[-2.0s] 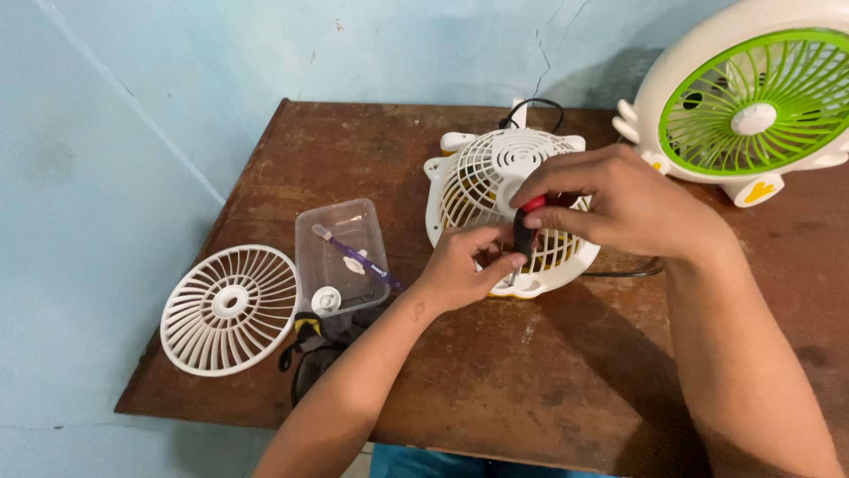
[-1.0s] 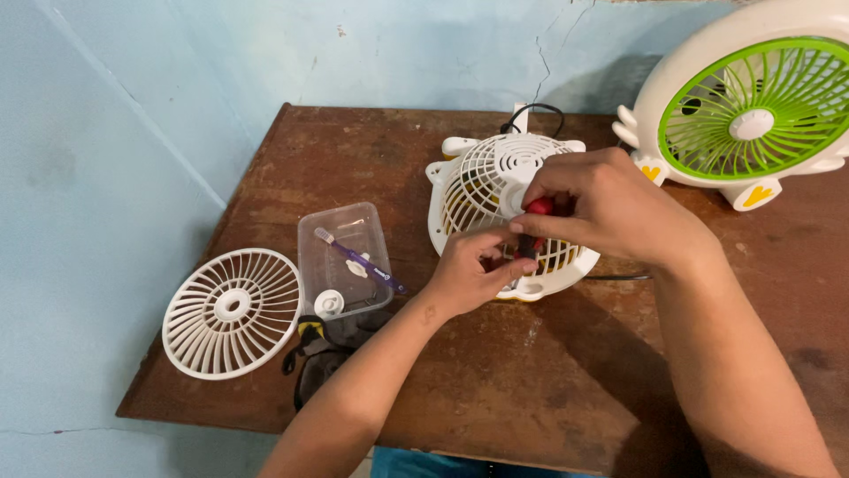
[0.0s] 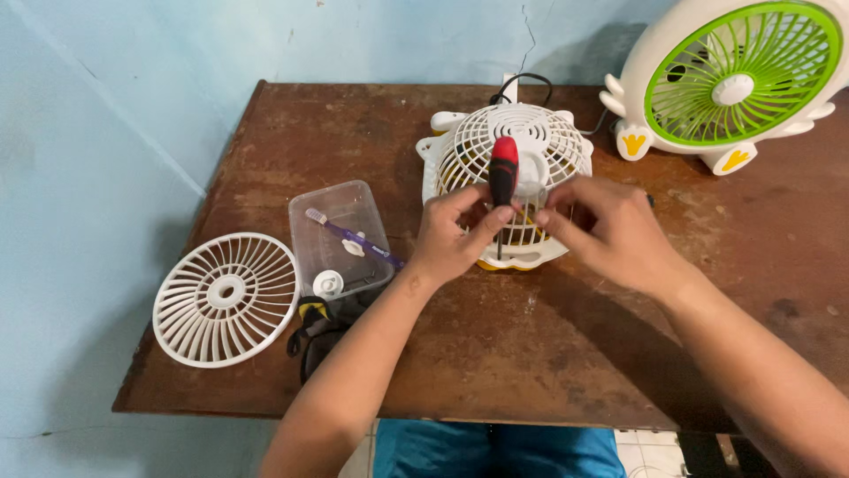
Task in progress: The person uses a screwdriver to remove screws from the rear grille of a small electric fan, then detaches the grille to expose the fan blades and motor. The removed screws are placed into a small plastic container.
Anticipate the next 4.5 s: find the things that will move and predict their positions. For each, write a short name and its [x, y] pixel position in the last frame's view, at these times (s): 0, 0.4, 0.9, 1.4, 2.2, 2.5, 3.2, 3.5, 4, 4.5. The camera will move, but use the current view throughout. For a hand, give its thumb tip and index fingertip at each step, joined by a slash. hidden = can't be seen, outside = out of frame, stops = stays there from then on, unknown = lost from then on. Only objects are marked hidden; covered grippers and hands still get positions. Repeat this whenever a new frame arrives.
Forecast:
red and black screwdriver: [503, 183] [476, 174] [514, 192] [534, 216] [439, 192] [424, 206] [461, 207] [504, 208] [604, 214] [624, 231]
white and yellow fan: [511, 179] [529, 190] [569, 200] [551, 194] [555, 177] stops
small metal screw: hidden hidden hidden hidden hidden hidden hidden hidden [477, 219] [513, 247]
left hand: [509, 214]/[511, 204] [486, 201]/[491, 183] [519, 220]/[523, 202] [538, 240]/[530, 213] [339, 282]/[343, 271] [343, 275]/[355, 267] [382, 269]/[389, 262] [377, 240]/[377, 236] [471, 226]/[474, 212] [500, 253]/[505, 243]
right hand: [541, 220]/[554, 207] [539, 284]/[540, 269] [647, 279]/[644, 263] [629, 251]/[624, 227] [448, 196]/[459, 176] [437, 209]/[448, 192] [477, 206]/[488, 192] [521, 208]/[531, 188] [641, 209]/[642, 195] [665, 224]/[667, 212]

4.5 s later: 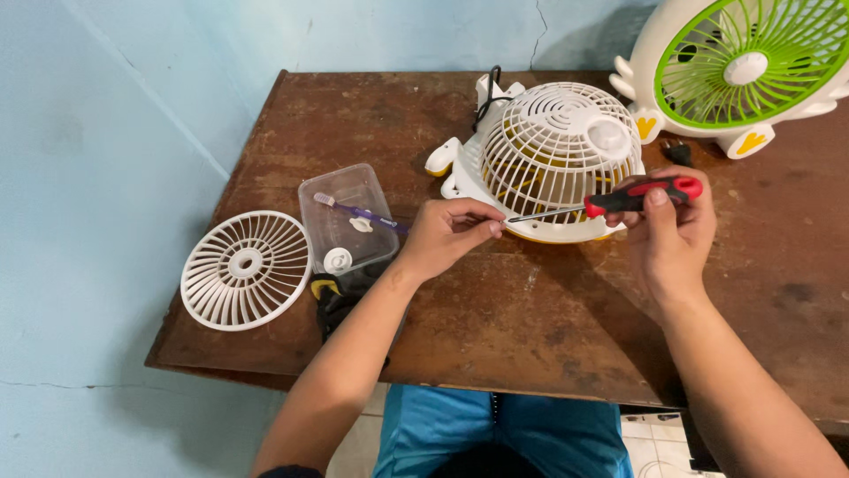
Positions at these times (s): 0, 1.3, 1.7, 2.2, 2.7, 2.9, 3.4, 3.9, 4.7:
red and black screwdriver: [617, 202] [607, 203] [614, 183] [601, 161] [581, 165] [576, 164] [566, 174] [557, 175] [544, 168]
left hand: [495, 227]/[501, 217] [497, 226]/[503, 219] [513, 224]/[517, 214] [552, 200]/[557, 185] [551, 197]/[554, 185] [551, 197]/[554, 182] [545, 198]/[548, 190] [545, 205]/[544, 182] [550, 198]/[538, 171]
right hand: [657, 192]/[660, 181] [634, 201]/[648, 176] [635, 177]/[651, 148] [588, 166]/[614, 117] [562, 172]/[583, 117] [557, 175]/[579, 115] [552, 183]/[568, 123] [542, 187]/[563, 133] [545, 161]/[560, 141]

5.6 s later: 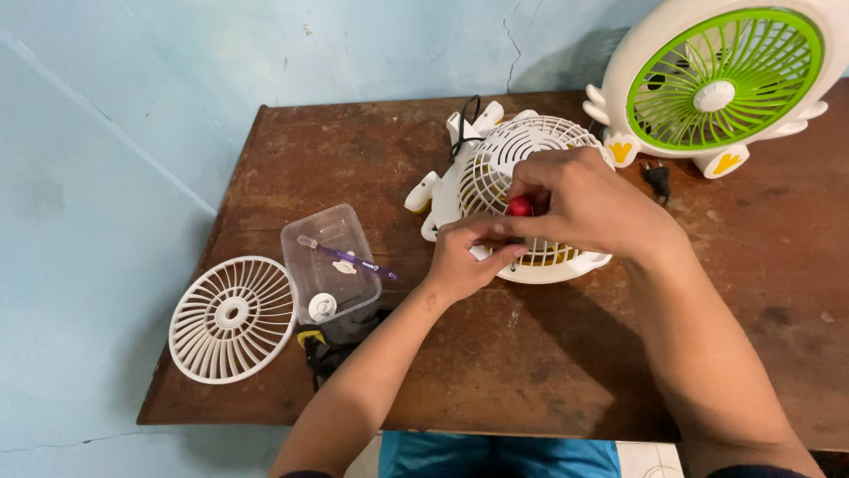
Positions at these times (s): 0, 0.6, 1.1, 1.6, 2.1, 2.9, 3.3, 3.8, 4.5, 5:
right hand: [504, 225]/[526, 202] [536, 227]/[526, 200] [517, 228]/[530, 198] [532, 247]/[519, 217] [541, 212]/[515, 188] [538, 204]/[516, 192] [538, 212]/[522, 194] [524, 214]/[522, 188] [537, 219]/[526, 199] [535, 211]/[523, 194]

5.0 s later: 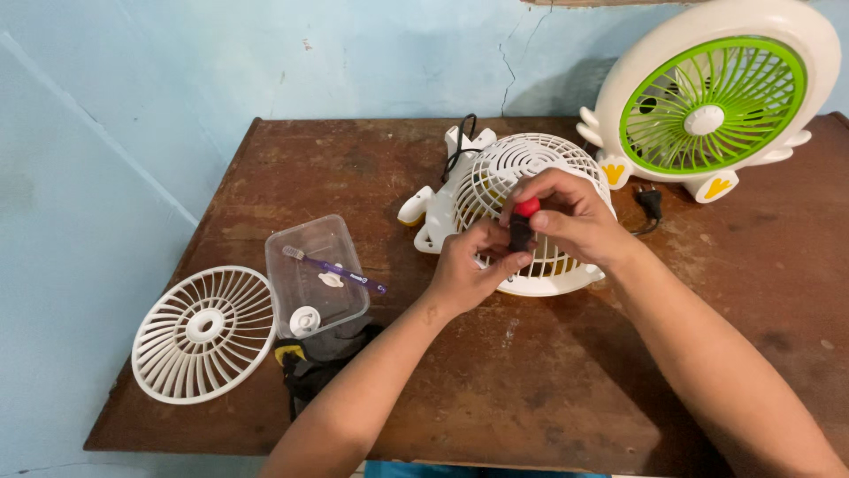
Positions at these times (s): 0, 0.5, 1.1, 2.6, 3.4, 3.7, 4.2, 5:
red and black screwdriver: [521, 234] [520, 235] [523, 229] [528, 264] [517, 273] [520, 270] [516, 267] [511, 273]
white and yellow fan: [523, 210] [523, 210] [523, 210] [497, 228] [502, 243] stops
left hand: [526, 258]/[512, 244] [521, 259]/[512, 252] [522, 255]/[529, 245] [418, 292]/[431, 273] [525, 305]/[504, 252] [519, 295]/[497, 265] [523, 302]/[503, 273] [510, 299]/[507, 275]
right hand: [538, 218]/[525, 201] [541, 218]/[527, 205] [535, 219]/[531, 196] [540, 273]/[526, 227] [520, 288]/[511, 238] [517, 286]/[510, 233] [520, 276]/[512, 231] [517, 274]/[506, 241]

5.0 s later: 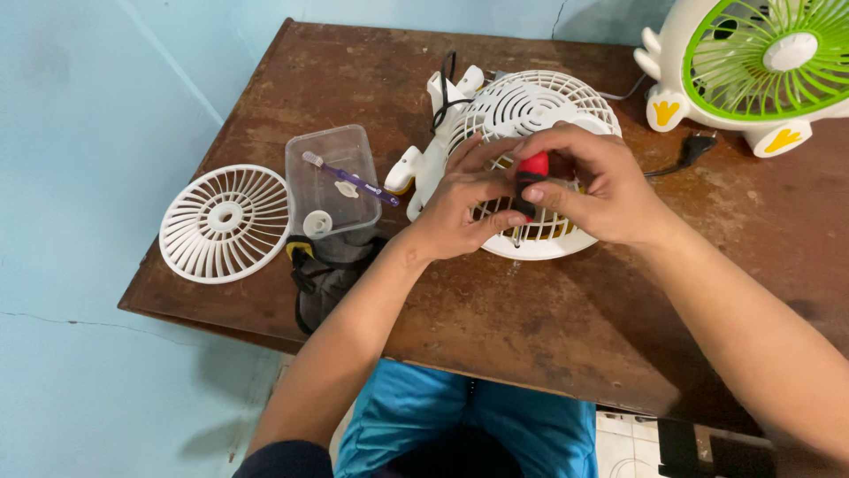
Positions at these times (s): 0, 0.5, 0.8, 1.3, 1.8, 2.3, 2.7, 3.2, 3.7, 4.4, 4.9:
red and black screwdriver: [527, 193] [533, 189] [534, 185] [592, 173] [576, 227] [629, 179] [626, 176] [539, 180] [428, 198] [412, 226] [402, 192]
white and yellow fan: [520, 159] [520, 163] [525, 163] [521, 163] [534, 168] [542, 149] [543, 149] [527, 156] [547, 151] stops
purple toothbrush: [350, 178] [350, 178] [350, 178] [350, 178] [350, 178] [350, 178] [350, 178] [350, 178] [350, 178] [371, 180] [361, 156]
round white plastic cap: [317, 223] [317, 223] [317, 223] [317, 223] [317, 223] [317, 223] [317, 223] [317, 223] [321, 215] [332, 175] [336, 187]
left hand: [523, 223]/[524, 199] [523, 221]/[532, 181] [530, 223]/[532, 184] [481, 174]/[500, 155] [431, 186]/[446, 153] [439, 207]/[461, 196] [433, 207]/[458, 180] [405, 220]/[436, 190] [303, 205]/[319, 191] [330, 180]/[333, 165] [329, 183]/[340, 174]
right hand: [533, 194]/[526, 157] [520, 195]/[534, 152] [509, 187]/[540, 149] [588, 158]/[598, 138] [559, 191]/[551, 189] [626, 133]/[610, 140] [629, 127]/[607, 141] [542, 153]/[525, 151] [392, 207]/[399, 195] [398, 241]/[390, 217] [386, 203]/[382, 166]

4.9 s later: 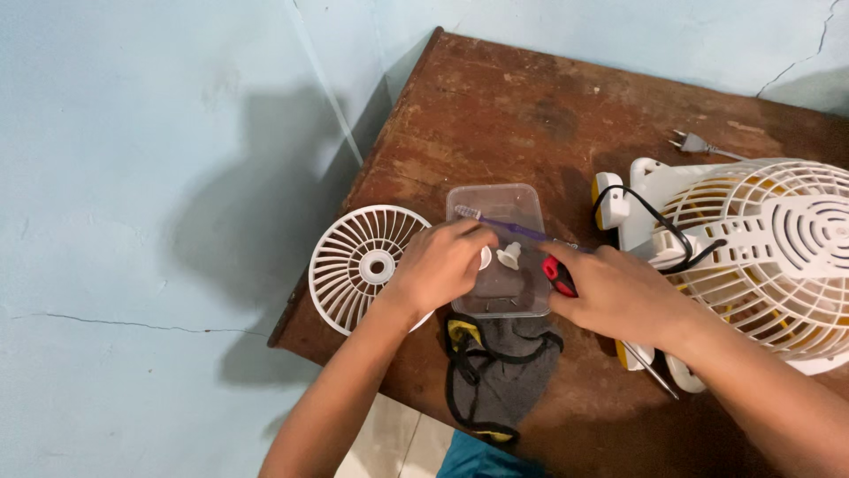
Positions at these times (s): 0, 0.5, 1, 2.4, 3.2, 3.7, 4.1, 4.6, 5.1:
red and black screwdriver: [568, 285] [598, 292] [653, 309] outside outside [846, 372] [828, 368] [812, 368] [822, 378]
purple toothbrush: [520, 230] [518, 234] [543, 273] stops
round white plastic cap: [483, 258] hidden hidden [473, 278] stops
small metal screw: hidden hidden hidden [656, 313] [744, 403] hidden hidden hidden hidden
left hand: [476, 252]/[491, 245] [504, 310]/[515, 302] [529, 284]/[529, 278] [633, 317]/[637, 299] [761, 382]/[760, 359] [755, 390]/[765, 373] [747, 384]/[760, 371] [743, 392]/[751, 377] [758, 395]/[756, 372]
right hand: [551, 299]/[540, 243] [560, 302]/[554, 240] [623, 314]/[632, 266] outside outside [817, 375]/outside [808, 377]/outside [801, 402]/outside [817, 393]/outside

